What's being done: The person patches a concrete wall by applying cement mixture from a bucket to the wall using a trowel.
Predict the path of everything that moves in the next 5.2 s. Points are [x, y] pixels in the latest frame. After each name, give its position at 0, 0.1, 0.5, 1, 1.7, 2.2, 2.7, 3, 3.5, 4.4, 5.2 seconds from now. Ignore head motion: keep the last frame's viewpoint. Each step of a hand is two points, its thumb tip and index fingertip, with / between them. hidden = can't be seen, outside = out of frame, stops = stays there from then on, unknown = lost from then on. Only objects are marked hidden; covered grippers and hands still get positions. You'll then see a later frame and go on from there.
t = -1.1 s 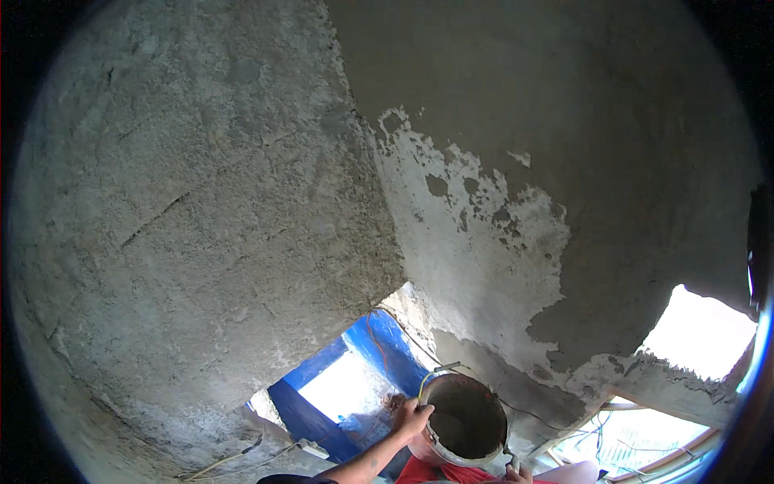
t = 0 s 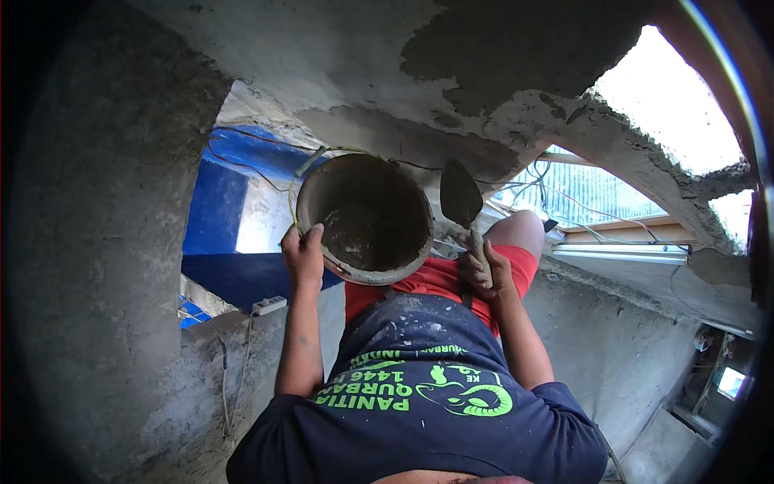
cement bucket with yellow handle: [364, 219] [367, 222] [371, 226] [381, 232] [380, 232] [380, 227] [378, 228] [376, 219] [357, 220] [334, 229] [349, 226]
pointed metal trowel: [463, 208] [466, 210] [457, 211] [397, 224] [376, 240] [387, 254] [409, 245] [419, 240] [393, 156] [193, 3] hidden
left hand: [318, 226]/[317, 229] [322, 227]/[321, 230] [330, 233]/[327, 232] [343, 243]/[338, 245] [346, 238]/[343, 241] [340, 231]/[337, 249] [335, 229]/[333, 248] [334, 225]/[332, 242] [316, 229]/[319, 239] [296, 247]/[302, 253] [314, 238]/[316, 251]
right hand: [489, 240]/[462, 237] [491, 241]/[463, 240] [490, 242]/[463, 241] [433, 226]/[432, 224] [408, 244]/[415, 241] [438, 255]/[432, 260] [455, 252]/[443, 255] [467, 244]/[462, 250] [453, 206]/[424, 200] [248, 36]/[217, 2] outside

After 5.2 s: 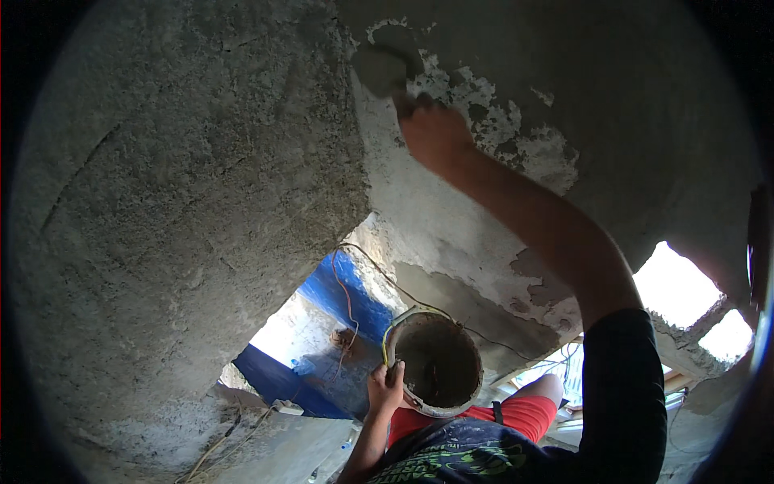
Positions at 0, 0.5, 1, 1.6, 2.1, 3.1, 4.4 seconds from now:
pointed metal trowel: [385, 76] [445, 97] [388, 123] [459, 118] [411, 143] [438, 98] [464, 187]
right hand: [416, 125]/[412, 99] [494, 130]/[475, 97] [415, 150]/[410, 139] [505, 169]/[487, 119] [439, 173]/[436, 159] [471, 144]/[454, 106] [484, 228]/[475, 189]

